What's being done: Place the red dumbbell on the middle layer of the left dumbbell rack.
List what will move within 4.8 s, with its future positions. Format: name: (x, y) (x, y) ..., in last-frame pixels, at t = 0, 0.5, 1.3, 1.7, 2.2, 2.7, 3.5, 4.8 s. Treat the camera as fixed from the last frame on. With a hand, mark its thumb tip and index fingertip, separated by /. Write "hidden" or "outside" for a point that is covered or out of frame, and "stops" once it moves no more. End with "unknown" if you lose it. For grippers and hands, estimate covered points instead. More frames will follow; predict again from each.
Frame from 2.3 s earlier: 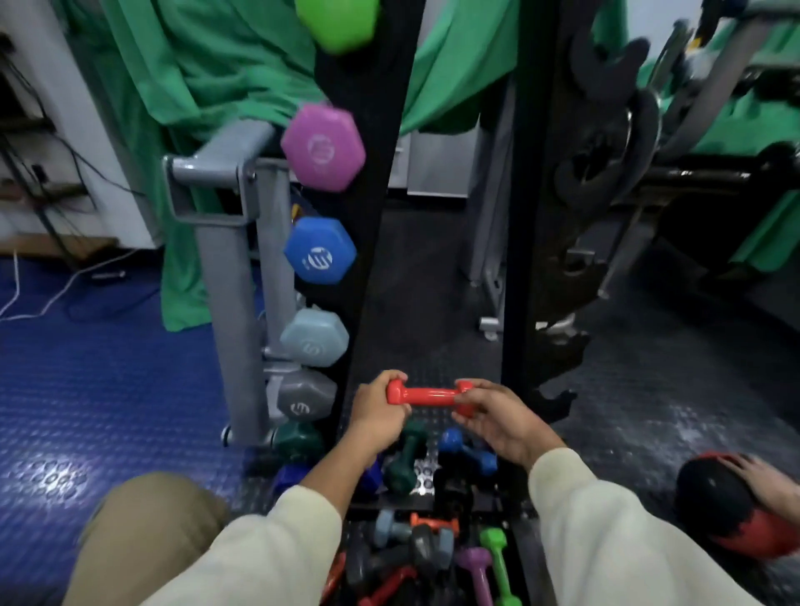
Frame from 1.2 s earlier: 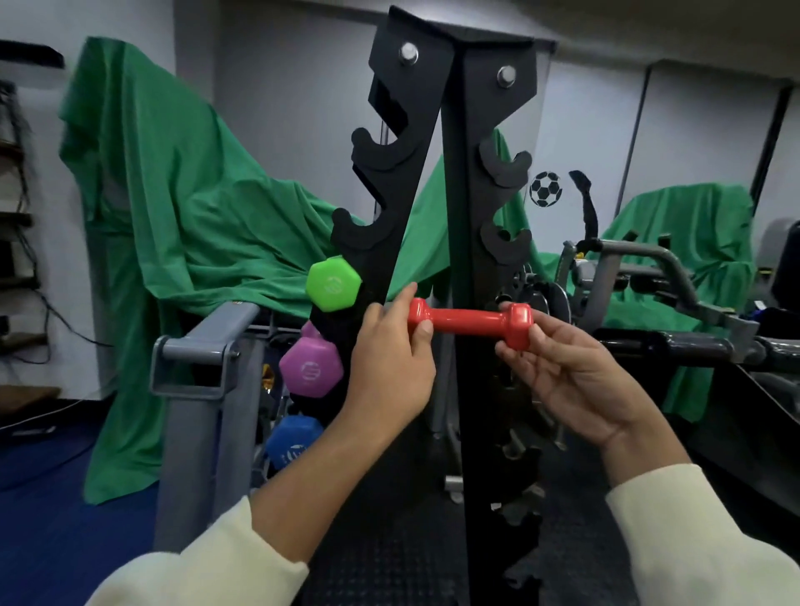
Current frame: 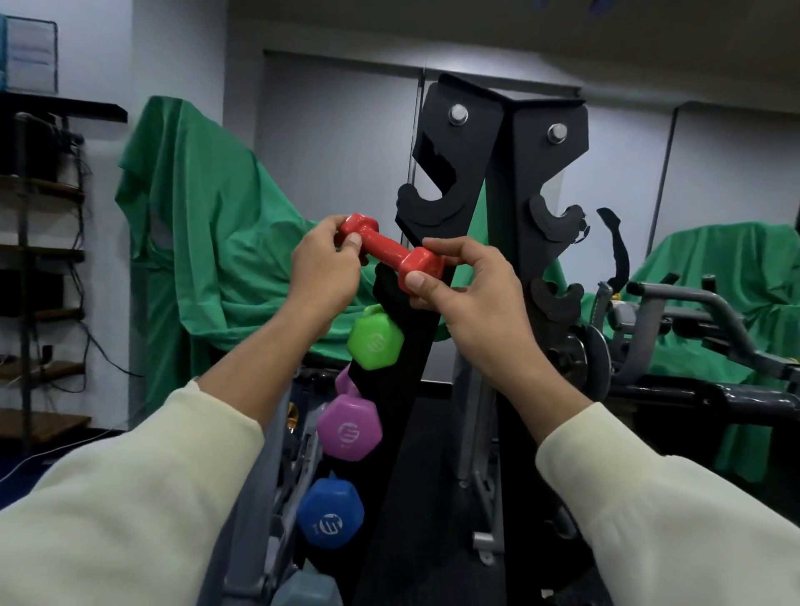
red dumbbell: (390, 251) (389, 248) (402, 257) (400, 257) (403, 255) stops
left hand: (357, 233)/(361, 219) (358, 241)/(363, 227) (400, 269)/(410, 277) (389, 262)/(398, 283) (405, 252)/(386, 210) (419, 274)/(398, 224) (436, 257)/(391, 207) (421, 274)/(389, 222)
right hand: (407, 277)/(423, 243) (398, 268)/(410, 219) (396, 267)/(407, 222) (400, 271)/(414, 223) (429, 255)/(434, 256) (443, 257)/(401, 258) (436, 254)/(400, 269) (436, 255)/(397, 265)

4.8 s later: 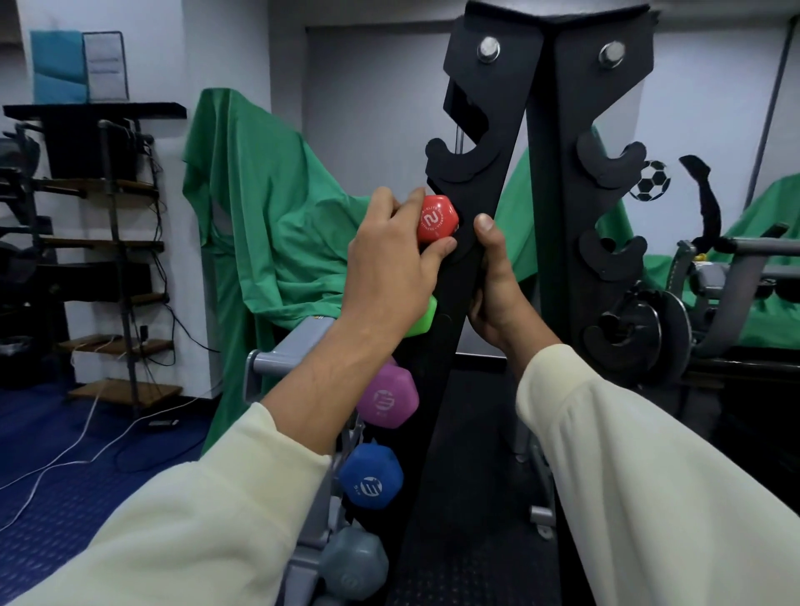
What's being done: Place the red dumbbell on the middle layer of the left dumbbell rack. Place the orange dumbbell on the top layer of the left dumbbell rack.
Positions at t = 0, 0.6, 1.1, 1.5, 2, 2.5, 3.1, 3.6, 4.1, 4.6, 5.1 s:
left hand: (452, 235)/(415, 181) (396, 189)/(425, 215) (418, 227)/(430, 248) (366, 245)/(382, 260) (377, 473)/(377, 440) outside outside outside outside outside outside
right hand: (468, 213)/(430, 230) (439, 236)/(452, 194) (451, 241)/(428, 211) (449, 304)/(440, 277) (448, 463)/(451, 433) outside outside outside outside outside outside

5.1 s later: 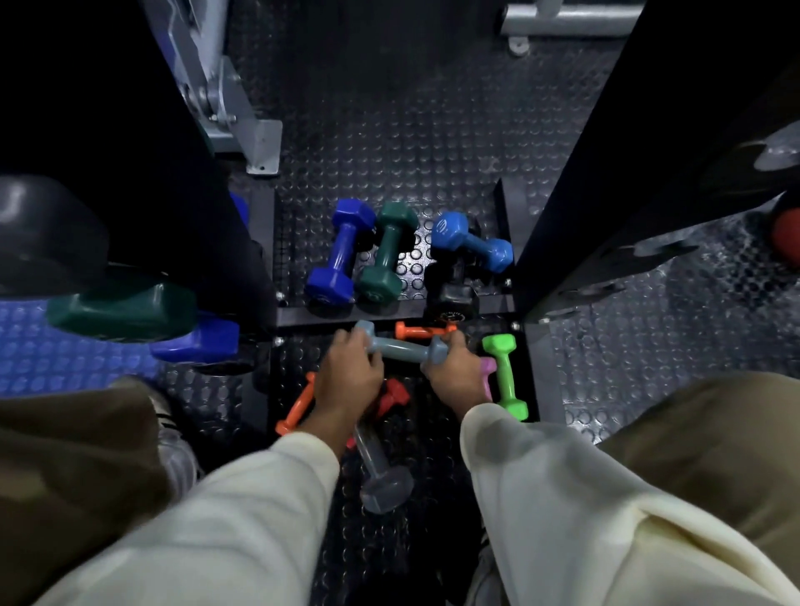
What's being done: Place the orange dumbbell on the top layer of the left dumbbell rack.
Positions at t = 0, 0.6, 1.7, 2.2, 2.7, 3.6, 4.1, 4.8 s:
small orange dumbbell: (425, 331) (425, 331) (427, 333) (427, 343) (416, 323) (393, 167) hidden hidden
light blue-gray dumbbell: (400, 349) (398, 359) (406, 379) (406, 379) (406, 379) (406, 379) hidden hidden
left hand: (378, 353)/(369, 348) (368, 357)/(359, 352) (419, 351)/(413, 334) (412, 359)/(411, 347) (398, 338)/(398, 320) (331, 188)/(310, 126) unknown
right hand: (432, 357)/(446, 341) (426, 371)/(434, 354) (452, 334)/(459, 333) (450, 341)/(462, 346) (438, 314)/(446, 326) (463, 187)/(467, 151) unknown

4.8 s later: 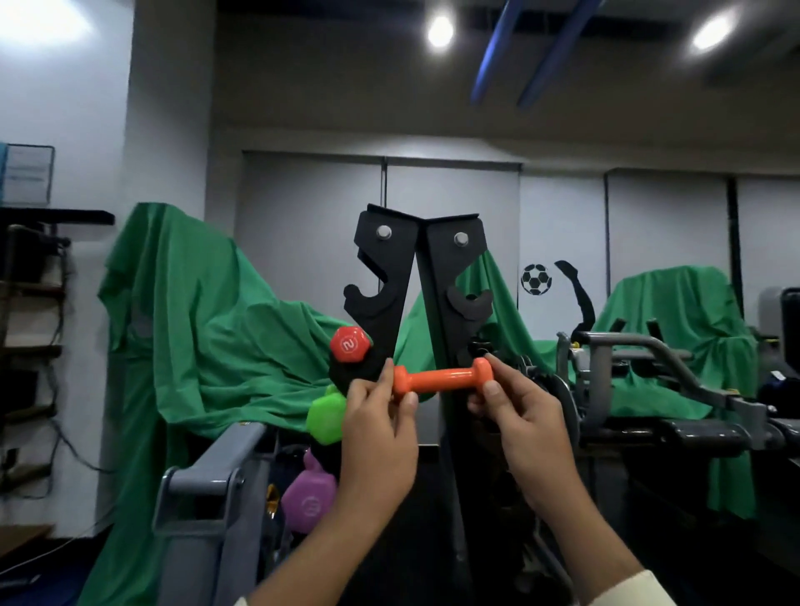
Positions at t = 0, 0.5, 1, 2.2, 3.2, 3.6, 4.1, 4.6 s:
small orange dumbbell: (442, 379) (369, 273) (356, 274) (367, 280) stops
left hand: (409, 391)/(389, 352) (334, 274)/(328, 247) (336, 268)/(336, 243) (354, 282)/(369, 289) (385, 294)/(368, 260) (387, 277)/(371, 259) stops
right hand: (488, 383)/(485, 355) (398, 294)/(407, 265) (365, 298)/(360, 275) (365, 279)/(367, 256) (393, 274)/(362, 283) stops

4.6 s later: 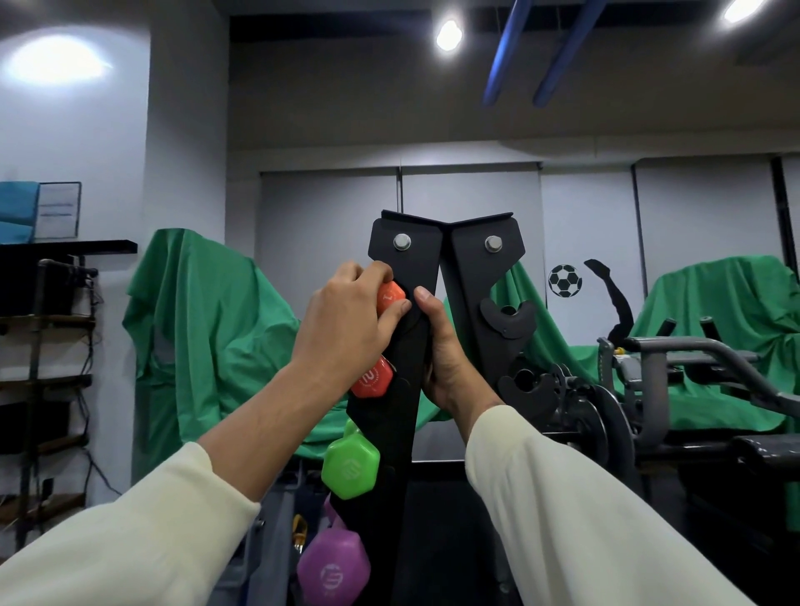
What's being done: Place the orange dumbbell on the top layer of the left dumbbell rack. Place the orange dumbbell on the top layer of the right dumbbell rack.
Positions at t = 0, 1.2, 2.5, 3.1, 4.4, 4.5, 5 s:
left hand: (408, 295)/(388, 273) (476, 451)/(439, 389) outside outside outside outside outside
right hand: (411, 291)/(378, 307) (489, 428)/(467, 420) outside outside outside outside outside

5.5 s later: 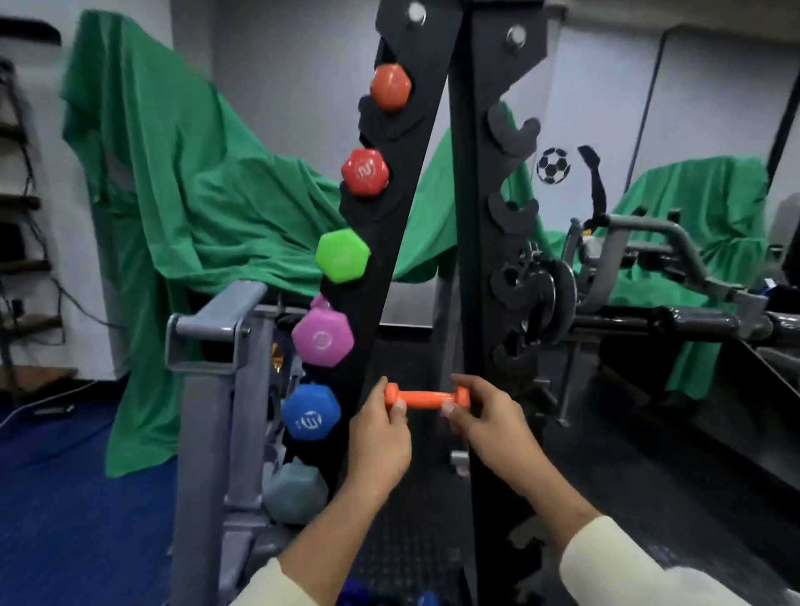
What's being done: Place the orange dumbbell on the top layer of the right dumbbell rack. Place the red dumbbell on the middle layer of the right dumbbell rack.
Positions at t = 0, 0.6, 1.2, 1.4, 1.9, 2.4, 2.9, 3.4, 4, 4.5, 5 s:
small orange dumbbell: (426, 399) (511, 162) (578, 72) (568, 93) (527, 103) (520, 104) (521, 102) (515, 108) (520, 111) (520, 111) hidden
left hand: (398, 396)/(383, 372) (463, 161)/(461, 152) (501, 104)/(504, 72) (484, 116)/(460, 102) (470, 84)/(493, 124) (467, 88)/(486, 122) (489, 147)/(461, 116) (493, 165)/(463, 121) (473, 217)/(453, 169) (454, 331)/(436, 288) (396, 520)/(384, 477)
right hand: (446, 405)/(448, 378) (519, 199)/(530, 167) (567, 133)/(578, 95) (556, 132)/(565, 103) (520, 113)/(523, 93) (517, 107)/(519, 84) (519, 130)/(530, 78) (519, 130)/(514, 87) (508, 178)/(519, 140) (474, 303)/(476, 273) (429, 495)/(427, 470)

